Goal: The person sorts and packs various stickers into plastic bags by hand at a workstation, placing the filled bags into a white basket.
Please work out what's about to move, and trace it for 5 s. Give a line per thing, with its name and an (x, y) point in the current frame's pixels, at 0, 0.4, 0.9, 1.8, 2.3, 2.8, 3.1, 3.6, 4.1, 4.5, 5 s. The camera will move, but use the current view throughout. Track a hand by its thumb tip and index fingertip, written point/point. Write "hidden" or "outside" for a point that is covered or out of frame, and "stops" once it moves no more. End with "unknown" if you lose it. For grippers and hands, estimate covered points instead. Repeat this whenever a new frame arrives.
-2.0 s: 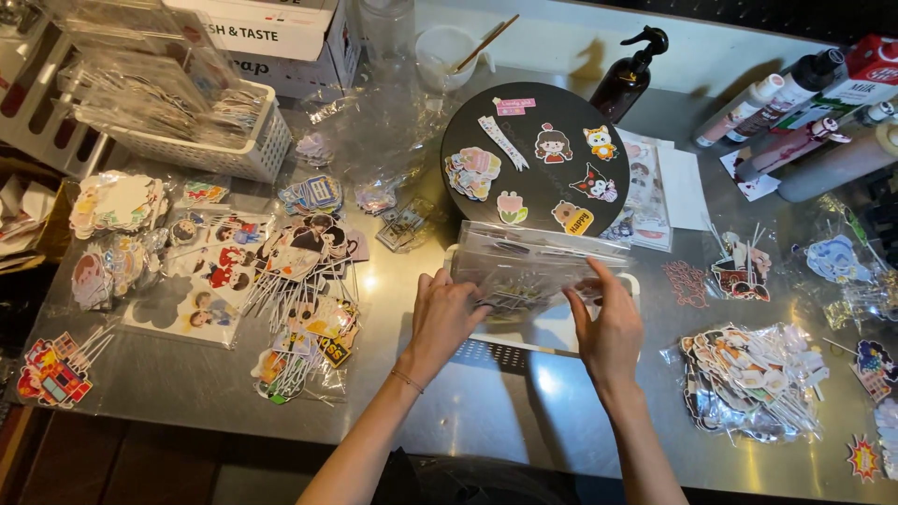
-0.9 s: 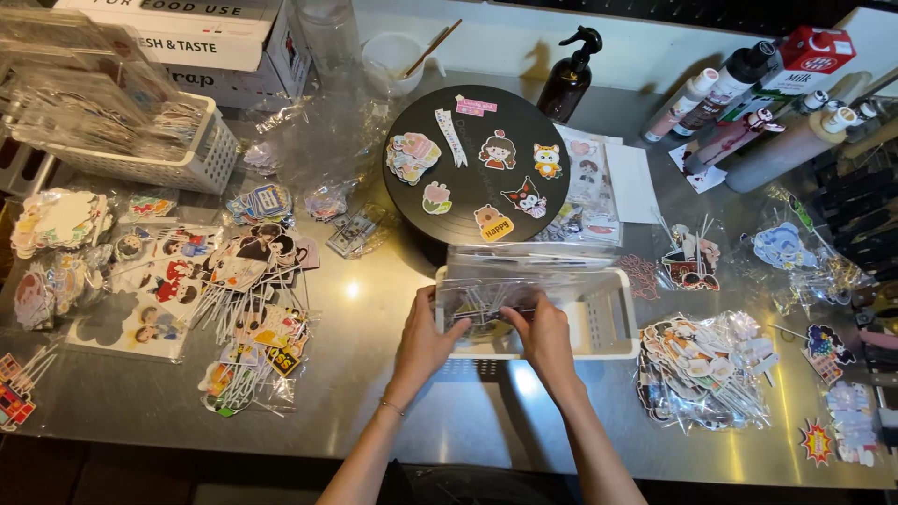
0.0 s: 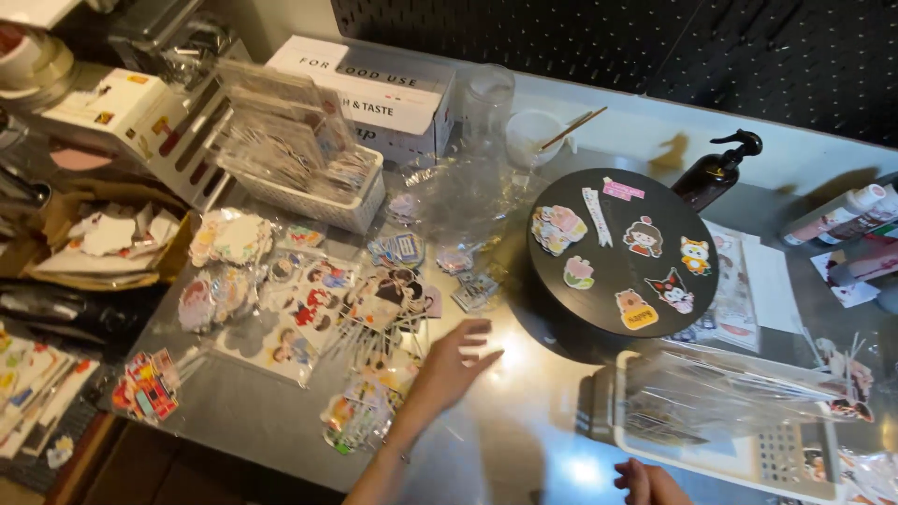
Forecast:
clear plastic bag: hidden (452, 198) (433, 211) (448, 462) (466, 451) stops
bunch of dark-haired character toppers: (386, 309) (386, 309) (386, 309) (386, 309) (376, 307) (369, 313) (370, 312) (373, 251) (440, 353) (476, 351) (509, 379)
black and white motorcycle topper: hidden hidden hidden hidden hidden hidden hidden hidden (360, 298) (371, 310) (366, 255)
left hand: (502, 350)/(492, 322) (450, 212)/(410, 203) (388, 225)/(401, 226) (335, 334)/(336, 326) (359, 287)/(326, 301) (375, 314)/(356, 317) (381, 329)/(360, 307) (372, 275)/(362, 256) (418, 316)/(425, 334) (369, 337)/(380, 292) (368, 246)/(363, 234)
right hand: (608, 449)/(579, 461) (455, 282)/(441, 298) (457, 248)/(453, 240) (474, 422)/(484, 427) (416, 296)/(435, 292) (384, 312)/(404, 303) (397, 313)/(404, 302) (384, 256)/(395, 249) (461, 347)/(456, 351) (497, 342)/(482, 341) (532, 374)/(518, 372)

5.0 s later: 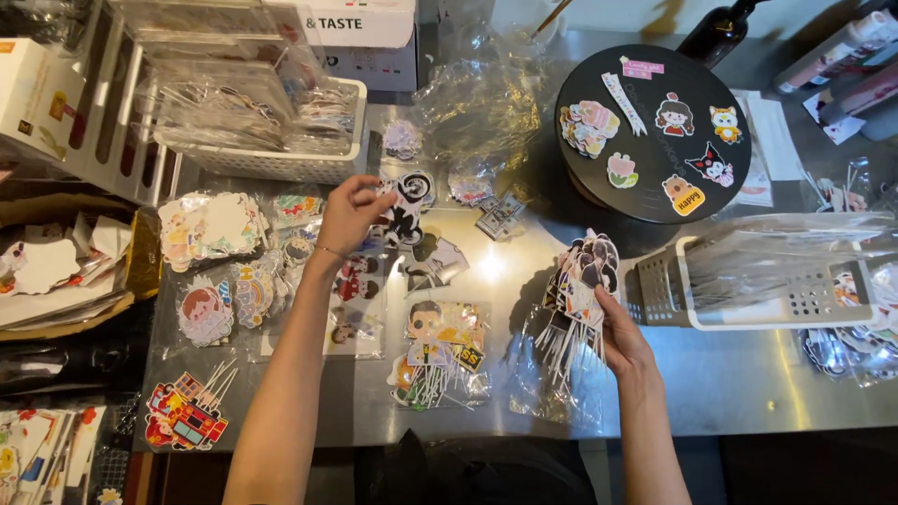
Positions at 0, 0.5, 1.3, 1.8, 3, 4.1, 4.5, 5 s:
bunch of dark-haired character toppers: (579, 295) (620, 355) (642, 330) (667, 353) (692, 358) (521, 366) (579, 403) (685, 421)
black and white motorcycle topper: (404, 208) (509, 276) (583, 262) stops
small rectangular picture topper: (439, 258) (439, 258) (440, 256) (512, 224) (592, 261) stops
black-haired figure topper: (418, 269) (418, 269) (418, 269) (418, 269) (580, 297) (524, 344) hidden hidden
left hand: (392, 196)/(378, 184) (515, 255)/(507, 245) (441, 263)/(418, 252) (502, 229)/(486, 219) (565, 318)/(566, 284) (497, 349)/(478, 307) (565, 330)/(572, 308) (602, 332)/(603, 294)
right hand: (599, 283)/(578, 285) (638, 328)/(612, 327) (652, 320)/(635, 317) (666, 345)/(661, 347) (663, 327)/(666, 318) (526, 369)/(519, 346) (556, 404)/(546, 375) (674, 416)/(648, 388)

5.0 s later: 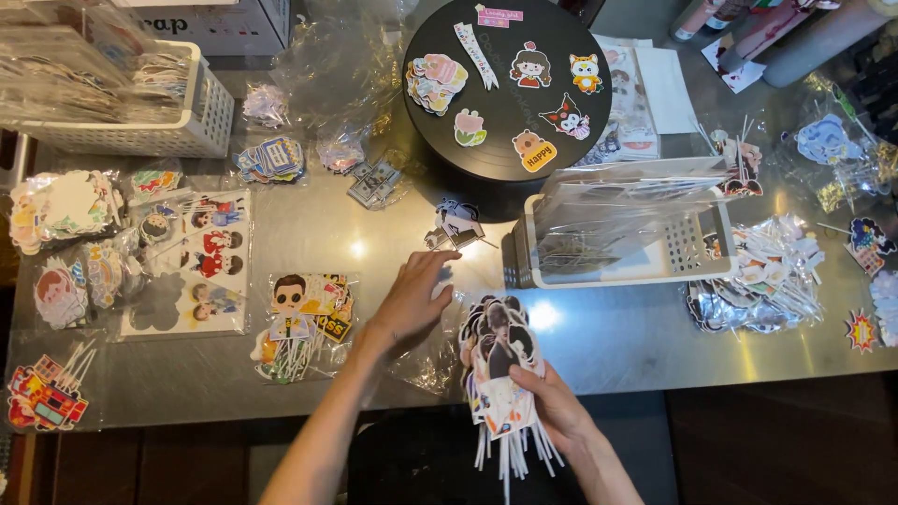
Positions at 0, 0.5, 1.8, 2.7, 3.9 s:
clear plastic bag: (435, 351) (426, 354) outside (277, 194) (359, 263)
bunch of dark-haired character toppers: (501, 376) (532, 287) (371, 251) (371, 268) (372, 313)
left hand: (449, 294)/(455, 256) (427, 309)/(437, 304) (306, 174)/(77, 155) (356, 304)/(336, 249) (331, 318)/(349, 302)
right hand: (511, 373)/(505, 348) (528, 319)/(530, 277) (369, 260)/(375, 215) (378, 278)/(383, 247) (402, 292)/(399, 272)

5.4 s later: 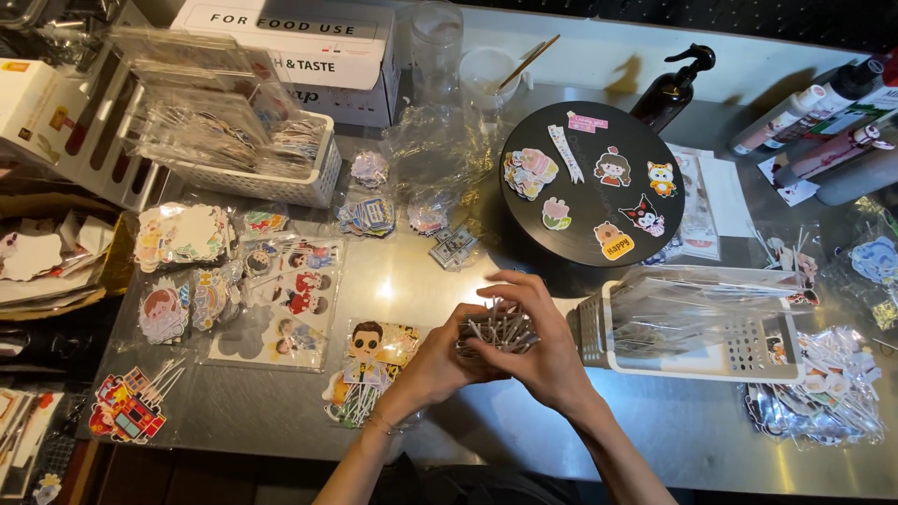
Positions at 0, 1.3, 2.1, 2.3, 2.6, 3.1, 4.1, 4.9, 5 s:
clear bag of yellow and blue motorcycle toppers: (654, 337) (654, 337) (654, 337) (654, 337) (654, 337) (654, 337) (654, 337) (661, 315) (663, 317)
clear plastic bag: (494, 334) (495, 376) (483, 312) (466, 321) (483, 405) (511, 334) (534, 376) (716, 333) (700, 330)
bunch of dark-haired character toppers: (495, 334) (494, 390) (484, 320) (466, 329) (483, 408) (511, 337) (529, 388) (717, 338) (701, 337)
left hand: (501, 374)/(491, 318) (470, 356)/(488, 365) (477, 321)/(490, 340) (451, 332)/(467, 351) (405, 347)/(426, 387) (493, 362)/(486, 300) (523, 393)/(533, 345) (646, 307)/(643, 304) (646, 301)/(648, 297)
right hand: (469, 347)/(482, 287) (489, 467)/(471, 454) (469, 400)/(461, 358) (489, 396)/(484, 358) (513, 378)/(502, 376) (521, 369)/(518, 366) (555, 408)/(608, 331) (758, 369)/(774, 336) (718, 364)/(728, 328)

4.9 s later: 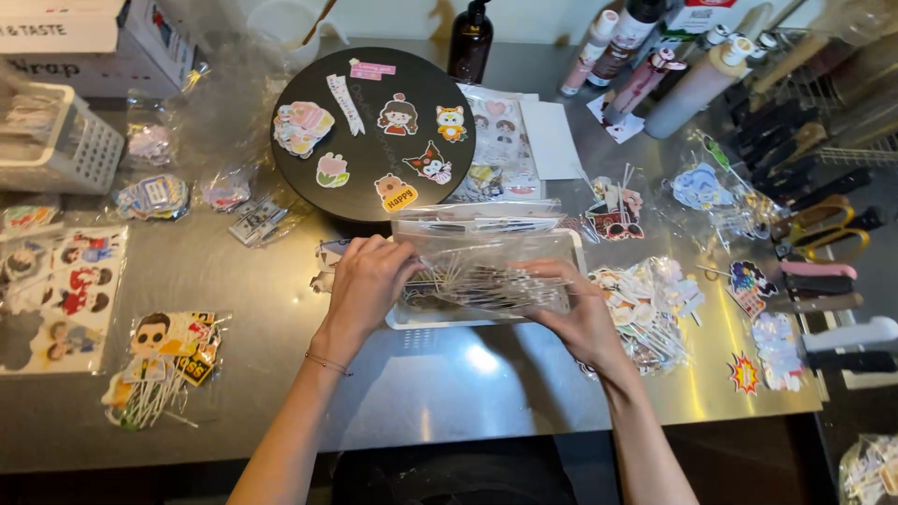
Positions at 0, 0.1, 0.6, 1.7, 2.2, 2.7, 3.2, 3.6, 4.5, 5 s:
clear bag of yellow and blue motorcycle toppers: (435, 274) (432, 275) (280, 244) (236, 307) (214, 319) (224, 333) (151, 376) (74, 366) (127, 331) (104, 322)
clear plastic bag: (488, 285) (484, 284) (435, 287) (393, 290) stops
bunch of dark-haired character toppers: (488, 290) (485, 291) (433, 294) (391, 295) stops
black and white motorcycle topper: (330, 264) (330, 264) (330, 264) (330, 264) (330, 264) (330, 264) (330, 264) (285, 371) (102, 185) (54, 108)
left hand: (420, 267)/(415, 264) (413, 260)/(415, 256) (157, 295)/(169, 289) (76, 337)/(163, 347) (148, 378)/(169, 371) (58, 370)/(87, 375) (115, 382)/(110, 373) (36, 387)/(37, 372) (66, 305)/(95, 304) (57, 287)/(79, 290)
right hand: (521, 317)/(530, 280) (496, 317)/(498, 278) (457, 330)/(461, 271) (229, 315)/(250, 296) (199, 320)/(221, 303) (219, 338)/(240, 320) (294, 305)/(306, 289) (289, 457)/(286, 401) (109, 193)/(137, 170) (53, 109)/(69, 104)

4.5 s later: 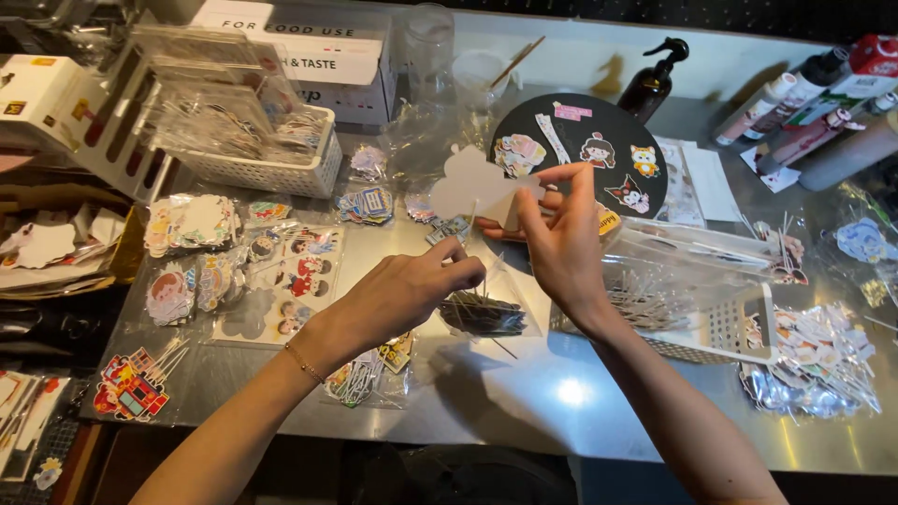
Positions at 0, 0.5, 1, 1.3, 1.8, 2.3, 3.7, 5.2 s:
clear bag of yellow and blue motorcycle toppers: (481, 306) (456, 296) (453, 285) (428, 311) (414, 347) (404, 280) (389, 266) (452, 410)
black and white motorcycle topper: (480, 188) (481, 127) (476, 219) (450, 267) (440, 304) (463, 277) (392, 253) (454, 397)
left hand: (448, 278)/(470, 280) (437, 264)/(452, 268) (433, 252)/(458, 251) (448, 230)/(437, 237) (449, 257)/(439, 235) (375, 297)/(395, 293) (389, 267)/(392, 264) (421, 322)/(433, 294)
right hand: (517, 194)/(534, 178) (553, 129)/(522, 126) (467, 218)/(459, 201) (452, 251)/(447, 250) (450, 275)/(447, 278) (483, 280)/(478, 282) (458, 288)/(457, 278) (489, 326)/(477, 318)

